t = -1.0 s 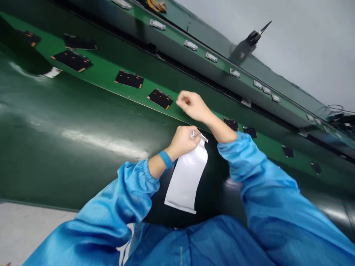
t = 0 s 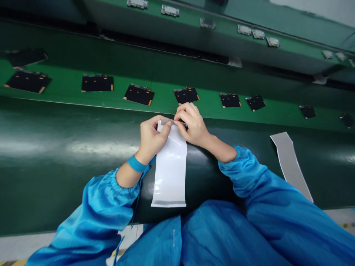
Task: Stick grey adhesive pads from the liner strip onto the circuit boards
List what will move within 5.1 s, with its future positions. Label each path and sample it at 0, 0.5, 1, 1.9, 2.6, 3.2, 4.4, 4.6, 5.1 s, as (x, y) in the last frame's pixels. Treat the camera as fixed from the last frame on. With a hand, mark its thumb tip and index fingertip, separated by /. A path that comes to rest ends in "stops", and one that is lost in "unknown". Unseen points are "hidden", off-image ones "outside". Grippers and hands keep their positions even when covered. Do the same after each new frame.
white liner strip: (171, 165) (170, 166) (170, 166) (167, 182) (168, 182) (168, 184) (170, 184) (168, 181) (166, 179)
black circuit board: (28, 57) (28, 57) (28, 57) (28, 57) (28, 57) (28, 57) (28, 57) (28, 57) (138, 75)
left hand: (171, 123)/(172, 125) (174, 124)/(173, 126) (172, 124)/(172, 127) (181, 137)/(183, 139) (181, 137)/(183, 138) (183, 138)/(184, 139) (184, 137)/(185, 138) (182, 136)/(183, 138) (180, 135)/(180, 139)
right hand: (176, 119)/(177, 123) (176, 120)/(174, 121) (180, 117)/(178, 114) (128, 94)/(120, 85) (139, 97)/(132, 88) (105, 87)/(110, 84) (118, 98)/(117, 94) (124, 101)/(123, 93) (142, 76)/(133, 72)

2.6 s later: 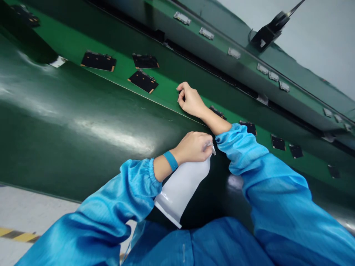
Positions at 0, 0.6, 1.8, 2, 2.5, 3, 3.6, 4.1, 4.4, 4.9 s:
white liner strip: (184, 185) (184, 187) (184, 188) (183, 184) (184, 182) (183, 185) (183, 183) (190, 169) (196, 166) (196, 168)
black circuit board: (145, 61) (145, 61) (145, 61) (145, 61) (179, 81) (171, 85) (185, 93) stops
black circuit board: (99, 61) (99, 61) (99, 61) (99, 61) (99, 61) (99, 61) (145, 72) (161, 79) stops
left hand: (208, 147)/(208, 149) (209, 149)/(210, 150) (210, 148)/(210, 149) (208, 147)/(208, 148) (207, 145)/(206, 148) (208, 147)/(208, 149) (208, 146)/(207, 147) (206, 128)/(201, 131) (207, 130)/(201, 134) (206, 132)/(199, 138)
right hand: (178, 100)/(175, 92) (156, 84)/(162, 83) (160, 95)/(161, 92) (161, 99)/(165, 92) (185, 85)/(178, 78) (167, 101)/(168, 95) (158, 79)/(159, 75) (210, 129)/(209, 130) stops

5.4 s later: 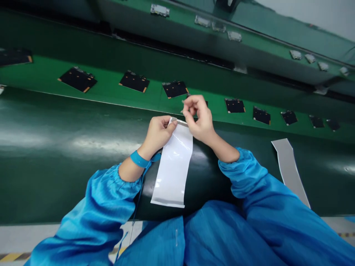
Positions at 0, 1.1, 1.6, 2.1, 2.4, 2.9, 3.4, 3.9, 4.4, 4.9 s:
left hand: (179, 122)/(176, 129) (178, 123)/(174, 130) (179, 123)/(174, 131) (178, 122)/(171, 132) (178, 122)/(171, 131) (178, 120)/(174, 127) (177, 120)/(174, 127) (179, 124)/(181, 117) (179, 121)/(178, 120) (180, 122)/(177, 122)
right hand: (183, 110)/(181, 102) (186, 100)/(185, 87) (151, 88)/(153, 87) (158, 93)/(160, 89) (164, 93)/(167, 91) (176, 117)/(178, 118) (174, 114)/(176, 113) (180, 118)/(187, 119) (184, 120)/(185, 121) (184, 117)/(185, 116)

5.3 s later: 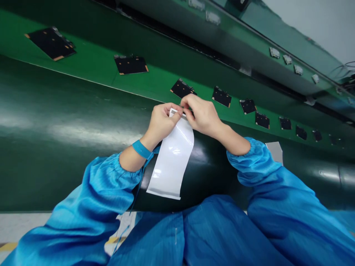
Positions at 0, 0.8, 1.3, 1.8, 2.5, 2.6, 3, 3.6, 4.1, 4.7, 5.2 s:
right hand: (185, 109)/(182, 107) (184, 95)/(186, 85) (188, 97)/(190, 86) (162, 82)/(169, 79) (172, 90)/(171, 90) (174, 90)/(173, 91) (177, 91)/(182, 87) (193, 116)/(190, 116) (194, 116)/(190, 119) (192, 118)/(191, 121) (192, 119)/(191, 115)

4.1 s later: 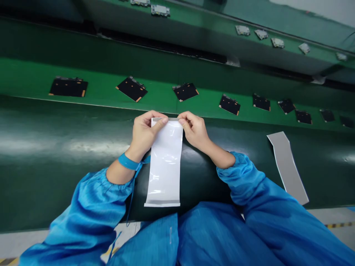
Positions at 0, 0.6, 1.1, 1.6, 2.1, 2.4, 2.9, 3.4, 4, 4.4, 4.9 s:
white liner strip: (165, 163) (164, 164) (164, 165) (163, 169) (161, 172) (162, 171) (163, 170) (163, 171) (163, 172) (163, 173) (165, 168)
left hand: (171, 120)/(167, 120) (170, 122)/(166, 124) (170, 123)/(167, 126) (170, 124)/(167, 127) (170, 124)/(170, 127) (170, 124)/(171, 127) (170, 124)/(171, 126) (171, 126)/(171, 127) (171, 126)/(173, 126) (170, 126)/(171, 127) (169, 123)/(169, 124)
right hand: (180, 120)/(178, 123) (178, 122)/(178, 125) (178, 123)/(176, 119) (174, 104)/(174, 94) (160, 93)/(161, 83) (165, 93)/(166, 84) (175, 94)/(173, 83) (135, 101)/(137, 101) (142, 104)/(140, 105) (152, 105)/(150, 104) (176, 120)/(176, 123)

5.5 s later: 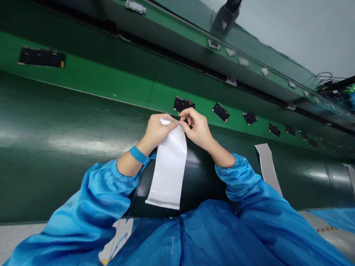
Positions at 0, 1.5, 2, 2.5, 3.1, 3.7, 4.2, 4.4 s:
white liner strip: (170, 164) hidden (173, 177) (170, 173) (165, 167) (169, 163) (172, 159) (171, 158)
right hand: (181, 122)/(180, 118) (71, 76)/(63, 64) (84, 80)/(77, 69) (96, 84)/(86, 73) (178, 105)/(183, 100) (185, 122)/(184, 114) stops

